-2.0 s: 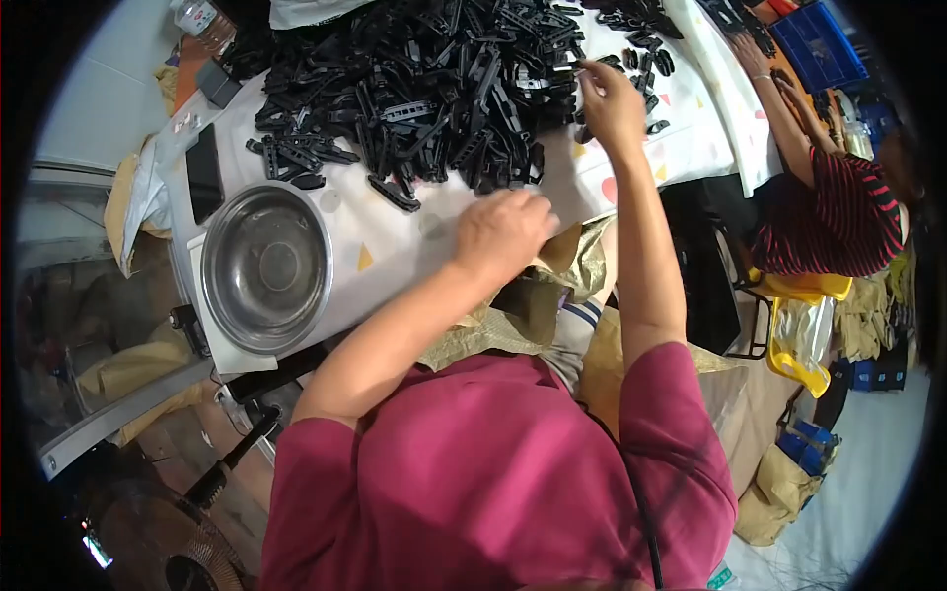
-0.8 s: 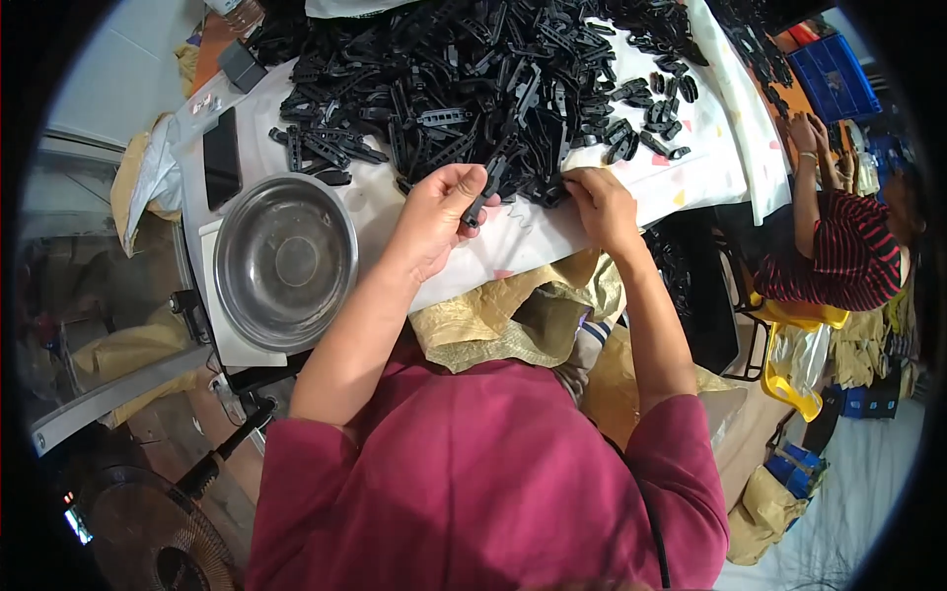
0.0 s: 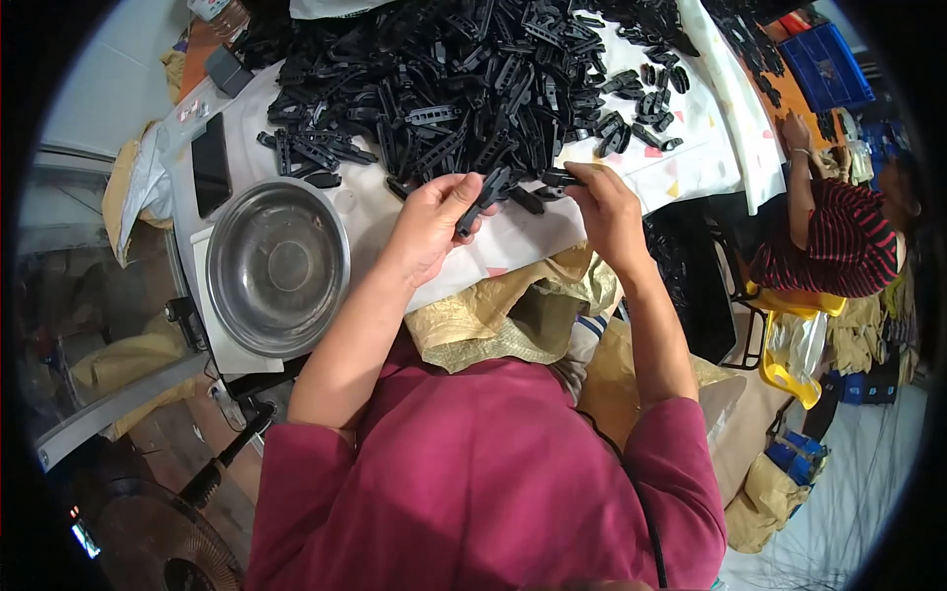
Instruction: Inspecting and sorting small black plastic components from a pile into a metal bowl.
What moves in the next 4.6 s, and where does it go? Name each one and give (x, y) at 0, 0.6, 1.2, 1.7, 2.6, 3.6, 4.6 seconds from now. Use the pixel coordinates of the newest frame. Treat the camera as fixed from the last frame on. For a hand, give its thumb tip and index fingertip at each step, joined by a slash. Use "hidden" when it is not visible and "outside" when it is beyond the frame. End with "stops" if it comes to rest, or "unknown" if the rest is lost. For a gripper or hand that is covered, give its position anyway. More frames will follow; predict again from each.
long black plastic clip arm: (482, 201) (492, 234) (490, 173) (450, 174) (442, 251) hidden hidden
short black plastic clip piece: (561, 179) (506, 245) (487, 181) (456, 184) (445, 262) hidden hidden
long black plastic clip arm: hidden hidden hidden (509, 163) (516, 217) (433, 153) (450, 210)
short black plastic clip piece: (549, 194) (549, 194) (559, 188) (557, 189) (525, 232) (434, 160) (445, 221)
short black plastic clip piece: (525, 199) (525, 199) (525, 199) (525, 199) hidden (536, 195) (508, 222)
left hand: (473, 172)/(483, 188) (501, 267)/(498, 215) (494, 183)/(482, 163) (512, 180)/(499, 167) (513, 250)/(509, 207) (427, 166)/(423, 131) (487, 236)/(487, 203)
right hand: (570, 190)/(569, 169) (519, 246)/(523, 210) (564, 201)/(565, 185) (589, 194)/(570, 180) (551, 237)/(558, 216) (544, 204)/(550, 186) (512, 237)/(524, 220)

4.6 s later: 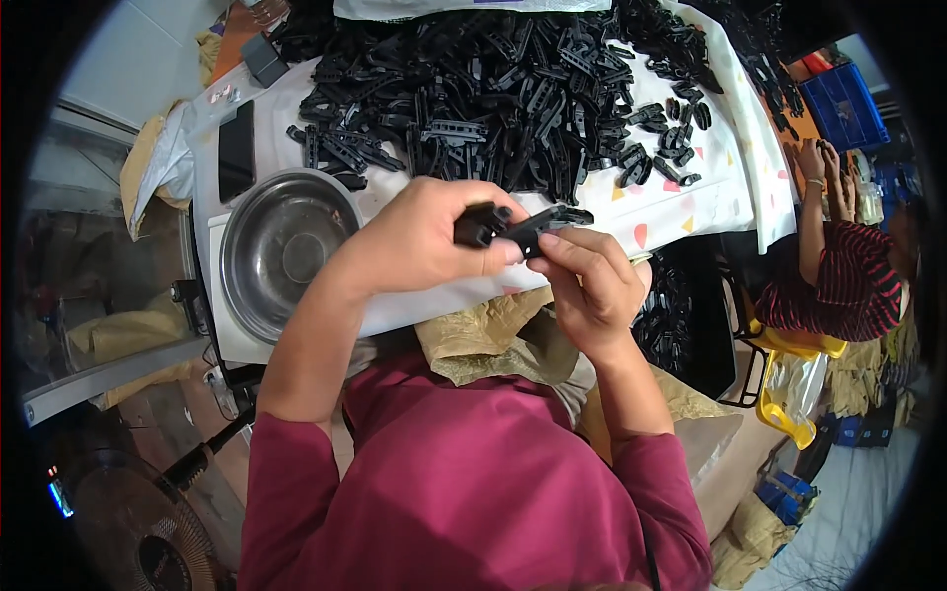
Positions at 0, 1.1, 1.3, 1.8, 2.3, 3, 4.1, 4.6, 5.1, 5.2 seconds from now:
short black plastic clip piece: hidden (647, 170) (614, 191) (494, 242) (508, 251) hidden hidden hidden hidden hidden
long black plastic clip arm: hidden hidden hidden (504, 213) (522, 231) hidden hidden hidden hidden hidden
long black plastic clip arm: hidden (542, 225) (542, 225) hidden hidden (558, 225) (549, 209) (488, 195) (493, 205) (494, 207)
short black plastic clip piece: hidden hidden hidden hidden hidden (644, 161) (545, 229) (480, 212) (484, 218) (485, 220)
short black plastic clip piece: hidden hidden hidden hidden hidden hidden hidden hidden (657, 177) (632, 158)
left hand: (510, 254)/(512, 222) (413, 223)/(415, 214) (435, 230)/(429, 226) (484, 226)/(499, 205) (505, 277)/(522, 217) (532, 231)/(529, 223) (539, 252)/(537, 211) (517, 198)/(511, 184) (567, 196)/(560, 189) (577, 195)/(566, 189)
right hand: (534, 258)/(548, 242) (628, 169)/(637, 156) (625, 192)/(625, 183) (516, 252)/(518, 232) (526, 264)/(537, 242) (633, 171)/(646, 164) (560, 240)/(566, 201) (618, 164)/(631, 146) (644, 182)/(655, 178) (634, 171)/(644, 168)

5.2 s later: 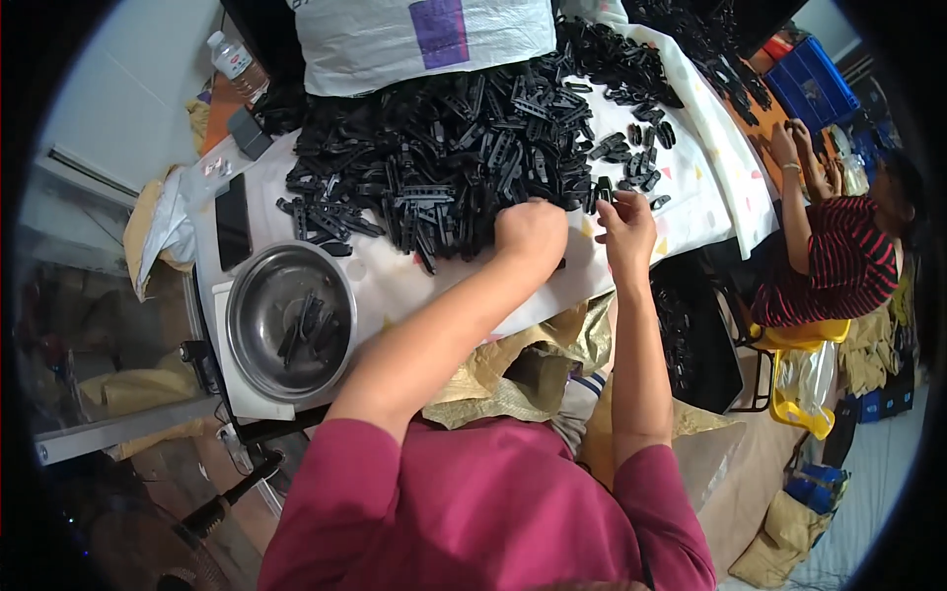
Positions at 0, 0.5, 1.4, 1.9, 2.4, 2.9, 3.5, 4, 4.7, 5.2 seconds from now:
long black plastic clip arm: (463, 262) (467, 273) (328, 285) hidden hidden hidden hidden hidden hidden hidden
short black plastic clip piece: (605, 192) (553, 257) (334, 280) hidden hidden hidden hidden hidden hidden hidden
long black plastic clip arm: hidden (522, 231) (335, 275) hidden hidden hidden hidden hidden hidden hidden
long black plastic clip arm: hidden hidden hidden hidden (489, 231) (491, 267) (515, 265) (504, 279) (475, 198) (465, 206)
short black plastic clip piece: hidden hidden hidden (614, 188) (550, 228) (521, 276) (516, 291) (508, 285) (474, 203) (459, 210)
short black plastic clip piece: hidden hidden hidden hidden hidden hidden hidden hidden (602, 189) (542, 260)
left hand: (555, 236)/(544, 232) (536, 222)/(525, 225) (340, 304)/(325, 274) (471, 235)/(455, 227) (483, 218)/(489, 212) (493, 254)/(500, 246) (503, 267)/(514, 258) (491, 303)/(496, 268) (492, 199)/(476, 191) (509, 216)/(510, 220)
right hand: (608, 205)/(618, 200) (572, 261)/(568, 242) (580, 213)/(592, 196) (613, 201)/(613, 190) (575, 220)/(555, 214) (539, 282)/(543, 266) (529, 303)/(541, 284) (512, 297)/(521, 258) (609, 200)/(606, 190) (556, 278)/(556, 262)

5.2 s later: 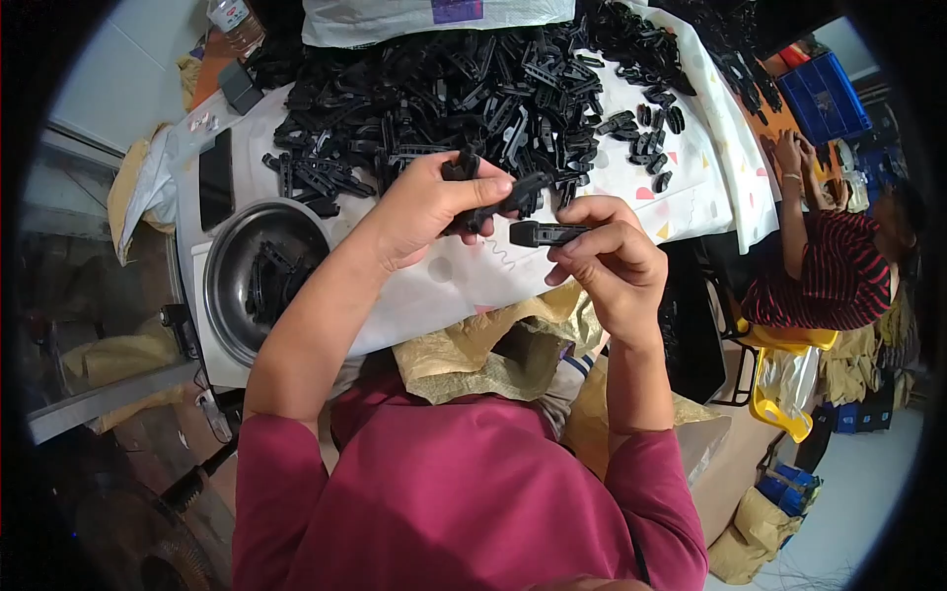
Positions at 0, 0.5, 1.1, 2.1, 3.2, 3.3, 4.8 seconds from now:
long black plastic clip arm: (463, 170) (480, 217) hidden hidden hidden hidden hidden
short black plastic clip piece: (456, 173) (475, 224) hidden hidden hidden hidden hidden
long black plastic clip arm: (506, 199) (541, 215) hidden hidden hidden hidden hidden
short black plastic clip piece: hidden hidden (669, 183) (570, 158) (524, 223) (516, 224) (494, 208)
long black plastic clip arm: hidden hidden hidden (496, 132) (522, 210) (513, 212) (495, 202)
left hand: (511, 183)/(511, 188) (529, 240)/(522, 213) (314, 242)/(304, 193) (486, 141)/(478, 134) (520, 245)/(528, 209) (513, 242)/(522, 206) (525, 239)/(524, 192)
right hand: (558, 253)/(560, 237) (550, 249)/(557, 233) (655, 178)/(672, 182) (570, 178)/(569, 161) (534, 240)/(546, 211) (529, 239)/(541, 205) (549, 213)/(552, 186)

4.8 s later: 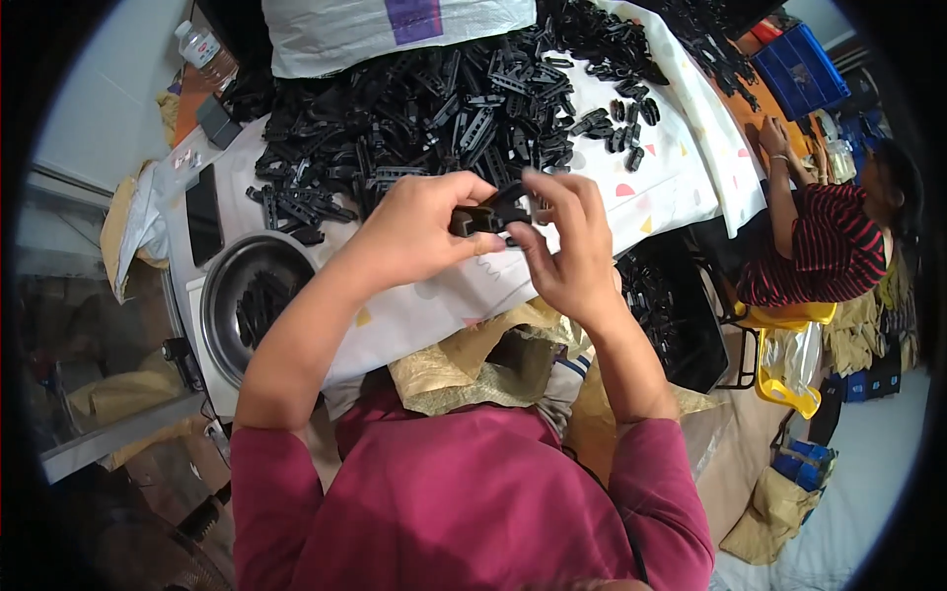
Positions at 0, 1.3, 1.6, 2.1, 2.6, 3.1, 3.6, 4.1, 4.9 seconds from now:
black plastic clip: (507, 205) (468, 166) (424, 238) (447, 206) (460, 239) hidden hidden hidden hidden
long black plastic clip arm: hidden (498, 185) (452, 221) (495, 239) (497, 230) hidden hidden hidden hidden
short black plastic clip piece: hidden (529, 182) (475, 217) (498, 263) (504, 245) hidden hidden hidden hidden
short black plastic clip piece: (528, 241) (528, 241) (528, 241) (527, 241) (525, 241) (523, 241) (524, 240) (454, 258) (371, 196)
long black plastic clip arm: hidden hidden hidden hidden hidden hidden hidden (457, 237) (371, 193)
left hand: (501, 251)/(496, 203) (490, 180)/(489, 155) (467, 188)/(477, 200) (491, 230)/(501, 212) (477, 261)/(475, 224) (278, 301)/(257, 262) (439, 221)/(425, 217) (448, 245)/(463, 222) (391, 202)/(389, 188)
right hand: (522, 222)/(521, 196) (522, 181)/(530, 165) (497, 226)/(502, 208) (512, 268)/(522, 247) (492, 254)/(511, 207) (538, 252)/(537, 228) (532, 230)/(530, 208) (481, 256)/(480, 246) (565, 164)/(562, 142)

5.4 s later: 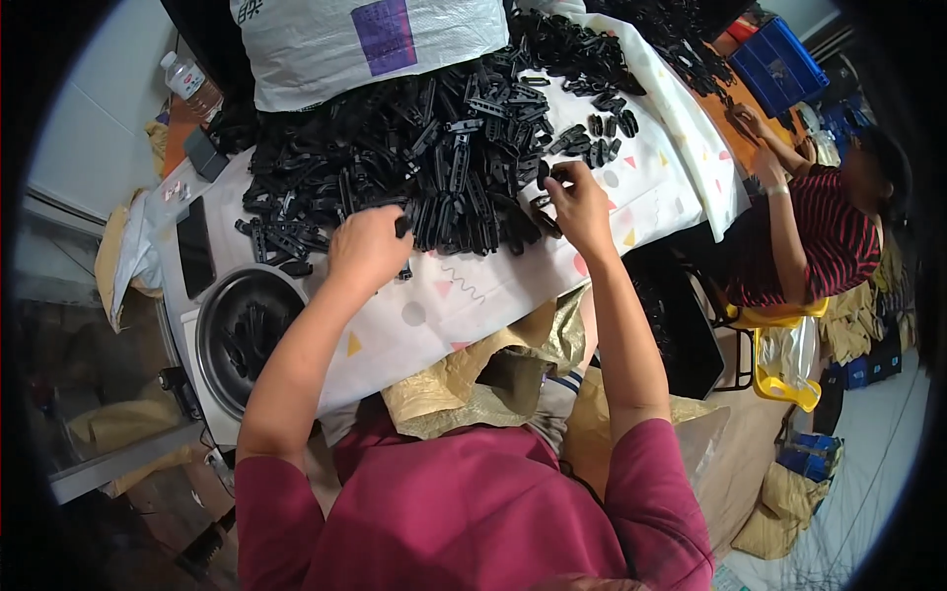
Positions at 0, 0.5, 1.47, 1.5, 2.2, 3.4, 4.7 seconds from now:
short black plastic clip piece: (543, 174) (503, 225) (414, 246) (388, 232) (369, 166) (472, 226) hidden
long black plastic clip arm: hidden (416, 249) (418, 241) (393, 225) (371, 160) (478, 223) hidden
short black plastic clip piece: hidden hidden hidden hidden (492, 201) (522, 253) hidden
long black plastic clip arm: hidden hidden hidden hidden (409, 156) (522, 236) hidden
left hand: (407, 233)/(400, 224) (423, 227)/(423, 222) (427, 280)/(422, 242) (413, 262)/(409, 223) (398, 162)/(383, 153) (515, 260)/(511, 228) (382, 238)/(384, 220)
right hand: (546, 181)/(553, 172) (521, 222)/(509, 209) (500, 243)/(495, 219) (526, 220)/(519, 202) (501, 219)/(498, 191) (533, 263)/(538, 247) (539, 234)/(530, 217)

